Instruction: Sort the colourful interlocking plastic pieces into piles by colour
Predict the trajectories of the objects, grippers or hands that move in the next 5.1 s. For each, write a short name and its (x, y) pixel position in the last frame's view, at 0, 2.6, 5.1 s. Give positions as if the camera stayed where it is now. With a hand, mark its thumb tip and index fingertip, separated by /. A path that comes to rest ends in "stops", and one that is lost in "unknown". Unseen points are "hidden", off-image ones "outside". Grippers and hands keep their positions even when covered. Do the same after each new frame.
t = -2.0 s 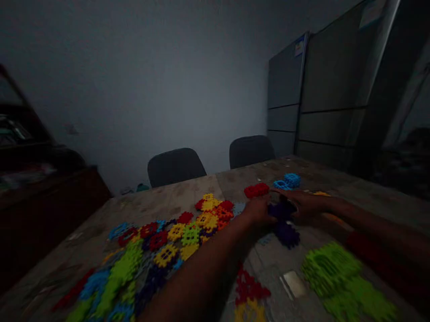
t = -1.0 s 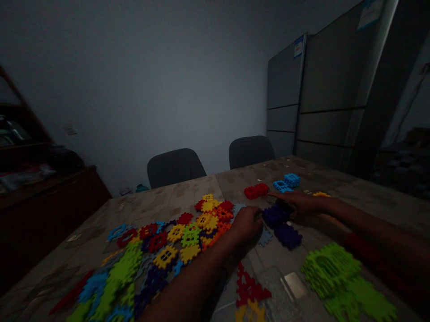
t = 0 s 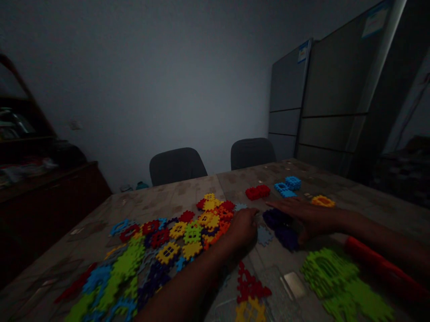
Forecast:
red triangular piece: (250, 285) (246, 270) hidden
left hand: (262, 223)/(261, 214) outside/(138, 300) outside/(180, 317)
right hand: (300, 246)/(266, 205) (252, 304)/(237, 291) unknown

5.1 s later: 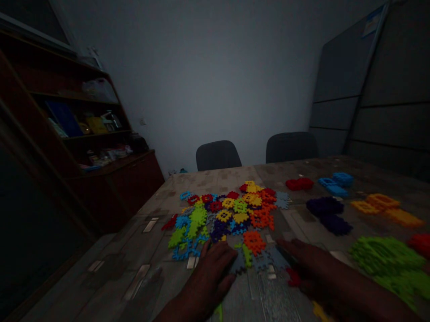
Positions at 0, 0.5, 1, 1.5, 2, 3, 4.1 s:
solid green square piece: (247, 256) (247, 256) (247, 256) (247, 256) (247, 256) (234, 256) (274, 300)
green triangular piece: (214, 295) (214, 295) (214, 295) (214, 295) (214, 295) (222, 292) (228, 303)
left hand: (227, 277)/(238, 257) (207, 246)/(214, 236) (206, 254)/(214, 244) (232, 284)/(236, 246) (197, 298)/(208, 273) (209, 301)/(226, 280) (209, 273)/(218, 267)

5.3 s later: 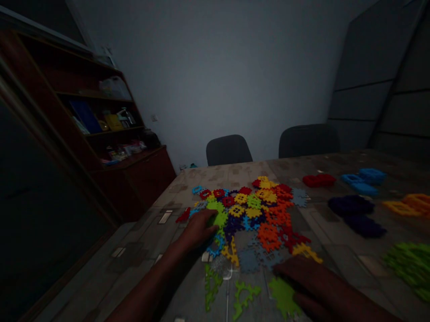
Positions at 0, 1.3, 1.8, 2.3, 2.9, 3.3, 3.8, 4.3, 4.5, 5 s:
light blue square frame piece: (216, 246) (216, 246) (216, 246) (216, 246) (216, 246) (216, 246) (216, 246) (216, 246) (212, 264) (209, 248)
solid green square piece: (284, 296) (288, 294) (287, 299) (292, 307) stops
solid green square piece: (220, 219) (234, 235) (233, 237) (235, 235) (237, 235) (238, 235) (276, 277) (287, 297) (291, 300) (290, 298)
left hand: (216, 227)/(219, 213) outside/(287, 258) (226, 247)/(231, 225) (232, 245)/(231, 221) (238, 246)/(234, 219) (236, 252)/(235, 222) (268, 304)/(273, 247) (216, 239)/(221, 221) (203, 270)/(210, 250) (206, 254)/(214, 242)
right hand: (295, 298)/(275, 272) (299, 258)/(282, 243) (306, 321)/(270, 272) (299, 320)/(270, 272) outside/(275, 275) outside/(277, 272) (304, 254)/(288, 232) outside/(276, 272) outside/(279, 268) outside/(277, 271)

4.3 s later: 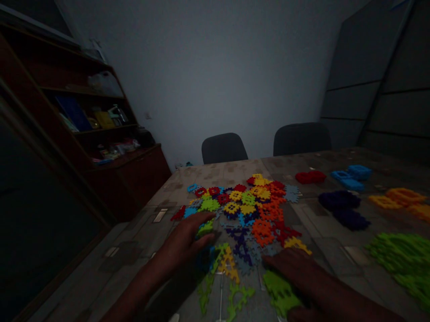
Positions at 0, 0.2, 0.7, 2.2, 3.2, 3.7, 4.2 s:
light blue square frame piece: (205, 258) (207, 259) (203, 244) (193, 250) stops
green triangular piece: (204, 291) (204, 291) (204, 291) (203, 306) (214, 321) outside outside
left hand: (211, 235)/(216, 218) (198, 265)/(205, 246) (201, 250)/(209, 238) (196, 277)/(219, 257) outside/(230, 316) outside/(227, 315) outside
right hand: outside/(268, 264) (303, 319)/(272, 261) (300, 315)/(270, 264) (298, 315)/(271, 264) stops

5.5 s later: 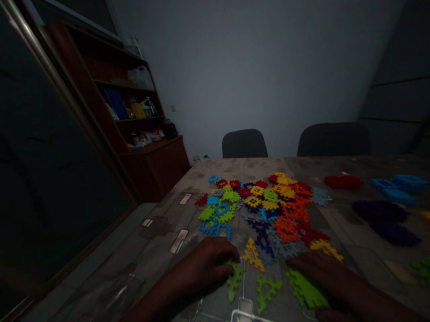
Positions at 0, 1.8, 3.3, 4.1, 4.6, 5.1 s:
green triangular piece: (267, 291) hidden hidden (240, 290) stops
green triangular piece: (234, 281) (221, 261) (223, 263) (223, 253) (215, 265) (221, 266)
left hand: (227, 270)/(237, 262) (230, 311)/(241, 286) (214, 269)/(222, 248) (213, 262)/(213, 259) (209, 261)/(217, 252) (220, 286)/(226, 237)

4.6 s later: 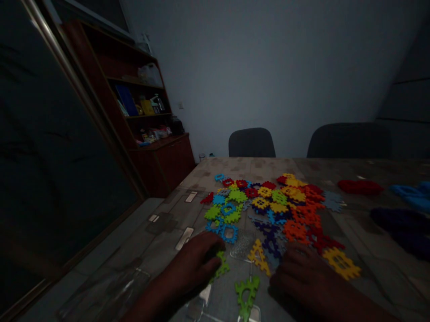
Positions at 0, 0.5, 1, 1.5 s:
green triangular piece: (221, 266) (227, 268) (238, 289) (241, 296)
left hand: (215, 261)/(223, 253) (225, 289)/(232, 238) (238, 321)/(242, 253) (244, 318)/(259, 262)
right hand: (279, 276)/(275, 288) (310, 285)/(299, 298) (306, 292)/(296, 302) (291, 284)/(281, 294)

